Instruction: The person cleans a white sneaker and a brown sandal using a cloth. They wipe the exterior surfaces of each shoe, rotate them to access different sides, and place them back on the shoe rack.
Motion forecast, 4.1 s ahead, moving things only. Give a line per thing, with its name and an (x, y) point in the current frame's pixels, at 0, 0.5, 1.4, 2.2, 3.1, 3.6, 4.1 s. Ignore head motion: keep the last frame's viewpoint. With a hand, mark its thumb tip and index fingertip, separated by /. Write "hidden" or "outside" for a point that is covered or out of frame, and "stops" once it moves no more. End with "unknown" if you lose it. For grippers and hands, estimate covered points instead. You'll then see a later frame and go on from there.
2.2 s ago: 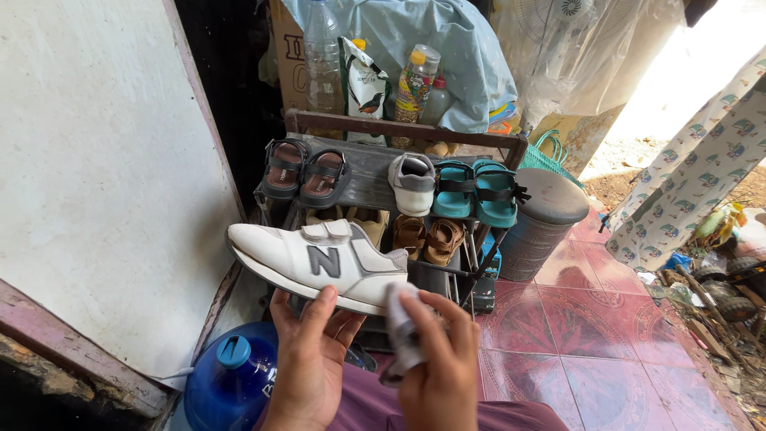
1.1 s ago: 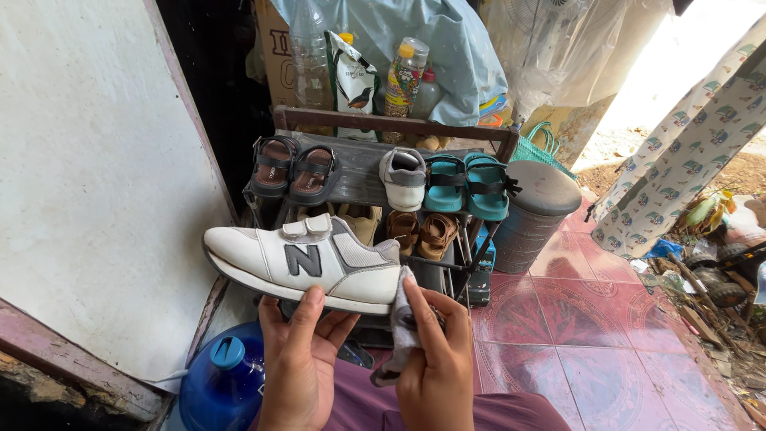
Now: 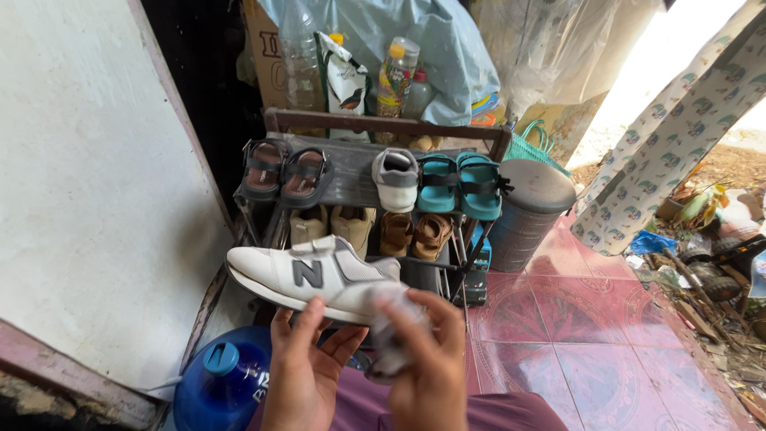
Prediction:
white sneaker with gray N logo: (314, 277) (320, 283) (332, 286) (323, 286) (330, 278) (323, 287) (322, 286)
gray cleaning cloth: (390, 329) (418, 338) (402, 350) (398, 322) (409, 329) (388, 315) (387, 320)
left hand: (312, 301)/(305, 290) (284, 301)/(331, 296) (291, 298)/(341, 285) (299, 301)/(328, 288) (339, 311)/(301, 271) (336, 306)/(293, 282) (337, 308)/(289, 288)
right hand: (405, 347)/(382, 298) (435, 338)/(426, 299) (421, 354)/(404, 305) (424, 353)/(400, 298) (425, 350)/(413, 303) (410, 357)/(384, 300) (409, 354)/(386, 299)

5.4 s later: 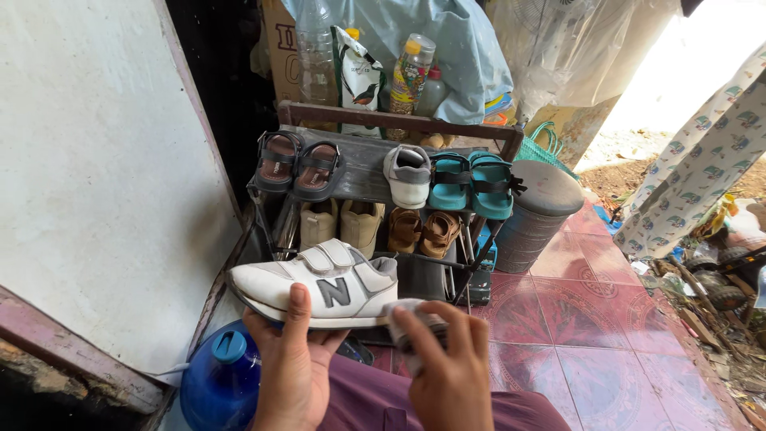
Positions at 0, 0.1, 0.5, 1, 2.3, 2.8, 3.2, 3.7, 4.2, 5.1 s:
white sneaker with gray N logo: (318, 286) (322, 287) (357, 289) (371, 302) (338, 287) (322, 276) (309, 270) (327, 277) (317, 294) (343, 336)
gray cleaning cloth: (409, 326) (420, 317) (415, 290) (419, 267) (373, 304) (375, 318) (377, 328) (381, 319) (420, 309) (338, 309)
left hand: (296, 291)/(265, 280) (309, 294)/(272, 277) (379, 328)/(318, 270) (388, 353)/(331, 272) (366, 337)/(300, 271) (334, 320)/(275, 269) (323, 316)/(261, 268) (341, 325)/(280, 272) (246, 290)/(300, 262) (292, 290)/(334, 300)
right hand: (414, 347)/(398, 305) (441, 349)/(414, 296) (433, 321)/(407, 265) (443, 297)/(417, 245) (399, 340)/(368, 285) (393, 346)/(376, 298) (396, 353)/(370, 305) (405, 346)/(379, 299) (443, 332)/(420, 288) (359, 349)/(314, 321)

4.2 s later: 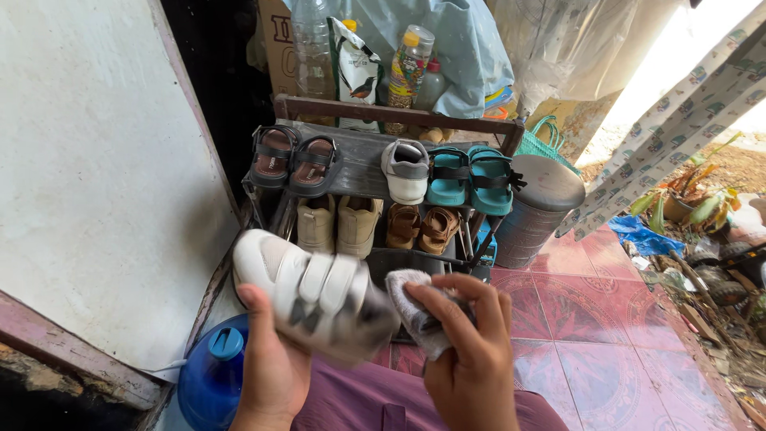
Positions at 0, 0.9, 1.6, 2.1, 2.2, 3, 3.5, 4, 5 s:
white sneaker with gray N logo: (314, 293) (340, 336) (330, 338) (297, 329) (312, 335) (286, 333) (276, 329) (281, 317) (277, 306)
gray cleaning cloth: (416, 309) (334, 309) (367, 290) (374, 331) (359, 312) (341, 352) (330, 356) (340, 345) (328, 352)
left hand: (241, 289)/(296, 261) (288, 289)/(331, 299) (295, 290)/(355, 301) (267, 280)/(334, 291) (276, 278)/(344, 288) (245, 280)/(321, 292) (224, 292)/(300, 292) (219, 284)/(284, 276) (209, 299)/(266, 270)
right hand: (440, 332)/(417, 288) (355, 350)/(308, 322) (395, 313)/(363, 265) (402, 352)/(368, 306) (394, 342)/(356, 287) (377, 375)/(334, 330) (361, 386)/(322, 327) (358, 368)/(337, 314) (342, 387)/(332, 321)

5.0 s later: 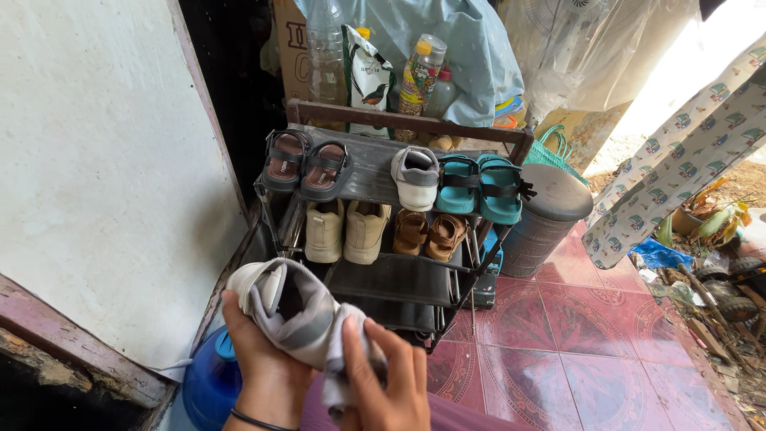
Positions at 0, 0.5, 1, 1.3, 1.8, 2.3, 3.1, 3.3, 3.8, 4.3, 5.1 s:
white sneaker with gray N logo: (291, 309) (320, 290) (315, 293) (314, 295) (313, 296) (311, 296) (326, 301) (334, 300) (324, 302) (322, 298) (332, 294)
gray cleaning cloth: (343, 357) (391, 316) (382, 329) (411, 313) (407, 318) (426, 313) (425, 330) (424, 348) (422, 333) (410, 345) (387, 313)
left hand: (225, 300)/(281, 272) (293, 287)/(301, 276) (283, 286)/(296, 278) (276, 288)/(296, 279) (271, 290)/(293, 283) (265, 289)/(289, 283) (282, 286)/(302, 278) (290, 283)/(315, 277) (282, 287)/(299, 278) (305, 285)/(279, 279) (338, 298)/(289, 283)
right hand: (357, 392)/(349, 326) (409, 349)/(396, 288) (403, 349)/(379, 304) (431, 346)/(413, 286) (424, 345)/(407, 290) (445, 338)/(428, 285) (444, 341)/(427, 286) (432, 329)/(418, 291) (443, 345)/(423, 291) (425, 356)/(405, 308) (405, 349)/(381, 298)

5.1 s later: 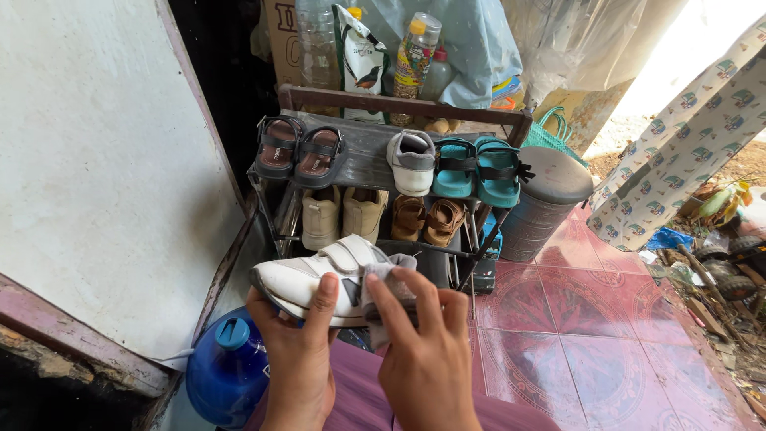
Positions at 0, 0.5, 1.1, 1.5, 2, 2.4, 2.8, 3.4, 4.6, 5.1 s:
white sneaker with gray N logo: (326, 279) (321, 273) (316, 274) (313, 270) (318, 274) (336, 277) (351, 301) (341, 295) (308, 270) (312, 271)
gray cleaning cloth: (381, 297) (362, 307) (376, 307) (381, 310) (404, 312) (403, 308) (407, 271) (382, 279) (372, 310) (390, 302)
left hand: (330, 282)/(283, 269) (311, 282)/(268, 271) (292, 273)/(256, 265) (295, 274)/(253, 261) (297, 277)/(253, 259) (350, 306)/(280, 258) (374, 357)/(309, 268) (371, 350)/(309, 262) (274, 276)/(243, 276) (255, 274)/(242, 280)
right hand: (399, 332)/(373, 282) (385, 336)/(356, 288) (406, 338)/(371, 284) (405, 338)/(376, 288) (426, 335)/(396, 284) (428, 340)/(395, 283) (437, 308)/(403, 251) (407, 319)/(377, 260) (398, 335)/(364, 298) (404, 323)/(381, 282)

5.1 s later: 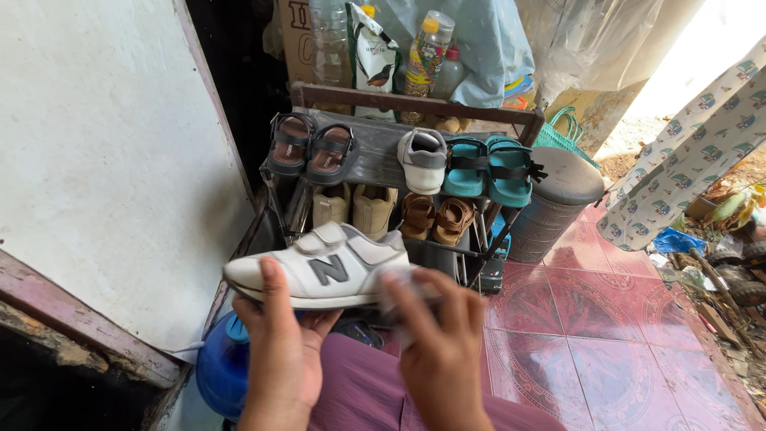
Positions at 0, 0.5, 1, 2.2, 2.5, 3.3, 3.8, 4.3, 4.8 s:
white sneaker with gray N logo: (320, 266) (311, 268) (305, 266) (311, 268) (306, 267) (315, 283) (313, 286) (304, 292) (306, 289)
gray cleaning cloth: (397, 298) (415, 294) (411, 286) (364, 302) (408, 298) (375, 313) (372, 331) (365, 342) (364, 336)
left hand: (264, 268)/(251, 274) (246, 266)/(251, 265) (233, 268)/(247, 259) (245, 264)/(258, 270) (233, 267)/(251, 263) (239, 296)/(309, 287) (265, 295)/(315, 273) (277, 295)/(312, 287) (255, 274)/(306, 265)
right hand: (412, 319)/(390, 277) (434, 323)/(406, 263) (431, 318)/(403, 258) (383, 335)/(353, 289) (428, 319)/(404, 260) (404, 337)/(381, 279) (388, 332)/(366, 289) (385, 345)/(355, 293) (390, 347)/(361, 288)

